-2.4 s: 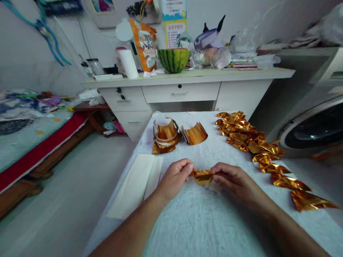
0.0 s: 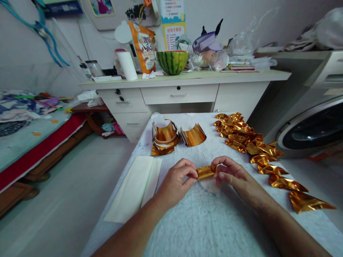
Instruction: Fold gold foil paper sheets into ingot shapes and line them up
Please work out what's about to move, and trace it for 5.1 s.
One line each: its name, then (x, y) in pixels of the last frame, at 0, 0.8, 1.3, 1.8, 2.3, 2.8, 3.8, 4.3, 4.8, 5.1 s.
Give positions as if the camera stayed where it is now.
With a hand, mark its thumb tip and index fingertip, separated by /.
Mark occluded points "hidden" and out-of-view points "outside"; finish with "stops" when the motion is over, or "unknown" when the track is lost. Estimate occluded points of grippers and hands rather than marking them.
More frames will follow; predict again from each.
folded gold foil ingot: (206, 172) (205, 174) (204, 176) (202, 176) (200, 176) (201, 174) (266, 154) (253, 148) stops
left hand: (195, 179)/(198, 180) (192, 181)/(202, 182) (200, 180)/(199, 173) (191, 174)/(197, 174) (191, 174)/(196, 174) (192, 172)/(197, 172) (195, 179)/(199, 171) (194, 179)/(199, 171) (188, 173)/(192, 169) (188, 173)/(192, 170)
right hand: (217, 172)/(213, 166) (211, 170)/(211, 170) (211, 171)/(211, 174) (210, 173)/(209, 178) (208, 175)/(207, 180) (209, 173)/(210, 176) (280, 150)/(276, 148) (282, 147)/(279, 146) (220, 161)/(217, 162) (204, 160)/(201, 160)

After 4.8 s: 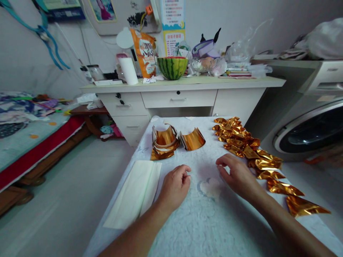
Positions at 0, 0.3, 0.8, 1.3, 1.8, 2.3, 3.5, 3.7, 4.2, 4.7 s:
gold foil sheet with white back: hidden hidden hidden (194, 138) (202, 144) (205, 152) (203, 142) stops
left hand: (188, 177)/(192, 174) (187, 177)/(192, 174) (187, 178)/(192, 177) (188, 179)/(192, 178) (188, 179)/(192, 178) (188, 179)/(192, 178) (188, 180)/(192, 179) stops
right hand: (219, 166)/(216, 167) (203, 164)/(200, 164) (202, 138)/(205, 137) (205, 138)/(205, 141) (214, 137)/(211, 140) (215, 142)/(213, 144) (214, 142)/(211, 144) (213, 144)/(211, 143) stops

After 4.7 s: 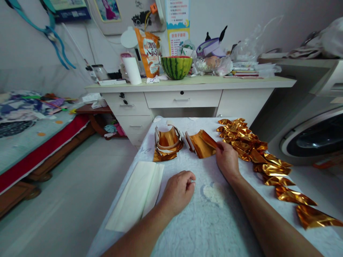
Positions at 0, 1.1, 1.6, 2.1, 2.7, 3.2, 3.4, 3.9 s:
gold foil sheet with white back: (206, 143) (212, 147) (207, 170) (199, 185) (199, 187) (202, 189) (203, 190) (202, 186)
left hand: (191, 185)/(195, 184) (194, 186)/(196, 185) (188, 168)/(187, 167) (188, 173)/(189, 171) (189, 173)/(190, 173) (189, 174)/(191, 174) (189, 173)/(190, 173) (189, 172)/(190, 171)
right hand: (218, 148)/(214, 145) (226, 142)/(223, 140) (212, 158)/(213, 159) (216, 159)/(209, 158) (213, 158)/(203, 154) (214, 160)/(204, 152) (216, 160)/(205, 156) (209, 178)/(204, 168)

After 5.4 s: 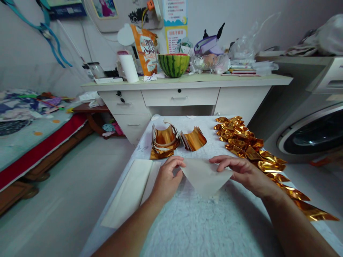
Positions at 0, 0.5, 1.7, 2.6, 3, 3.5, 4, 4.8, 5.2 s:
gold foil sheet with white back: (206, 176) (209, 195) (201, 183) (201, 183) (203, 182) (205, 179) stops
left hand: (179, 171)/(185, 167) (186, 191)/(201, 184) (188, 181)/(189, 181) (187, 180)/(189, 176) (189, 181)/(192, 171) (193, 176)/(193, 173) (195, 177)/(192, 178) (192, 174)/(191, 178) (193, 175)/(191, 179)
right hand: (224, 174)/(219, 173) (222, 192)/(220, 191) (211, 178)/(210, 168) (211, 177)/(209, 169) (209, 174)/(209, 167) (212, 170)/(216, 172) stops

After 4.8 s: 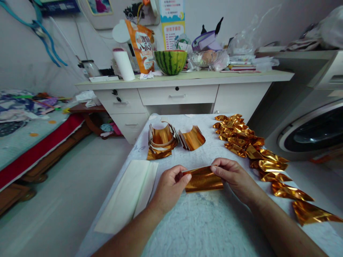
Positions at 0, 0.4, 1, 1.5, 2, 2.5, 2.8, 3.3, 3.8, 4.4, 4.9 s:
left hand: (190, 175)/(189, 179) (191, 175)/(189, 180) (188, 171)/(188, 177) (188, 171)/(188, 178) (187, 171)/(186, 172) (187, 170)/(185, 174) (186, 170)/(185, 175) (185, 174)/(187, 180) (184, 175)/(185, 178) (186, 176)/(193, 181) (191, 186)/(193, 180)
right hand: (211, 167)/(213, 172) (211, 168)/(214, 173) (212, 167)/(214, 173) (211, 167)/(214, 172) (211, 167)/(212, 172) (211, 167)/(213, 173) (210, 166)/(212, 172) (208, 170)/(208, 175) (208, 170)/(209, 176) (209, 172)/(207, 172) (205, 174)/(205, 177)

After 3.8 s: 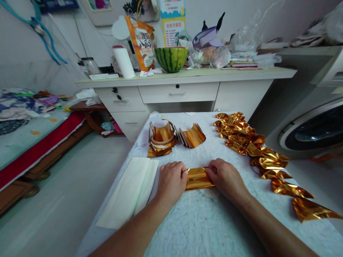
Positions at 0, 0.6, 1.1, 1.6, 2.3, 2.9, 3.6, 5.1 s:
left hand: (184, 172)/(185, 175) (187, 173)/(194, 179) (191, 183)/(193, 177) (189, 189)/(193, 178) (190, 184)/(199, 179) (188, 190)/(203, 184) (189, 190)/(203, 195) (193, 188)/(193, 194)
right hand: (208, 168)/(209, 173) (209, 169)/(208, 170) (205, 172)/(205, 174) (196, 183)/(204, 174) (192, 185)/(203, 175) (209, 184)/(209, 167) (224, 183)/(215, 161) (206, 186)/(207, 192)

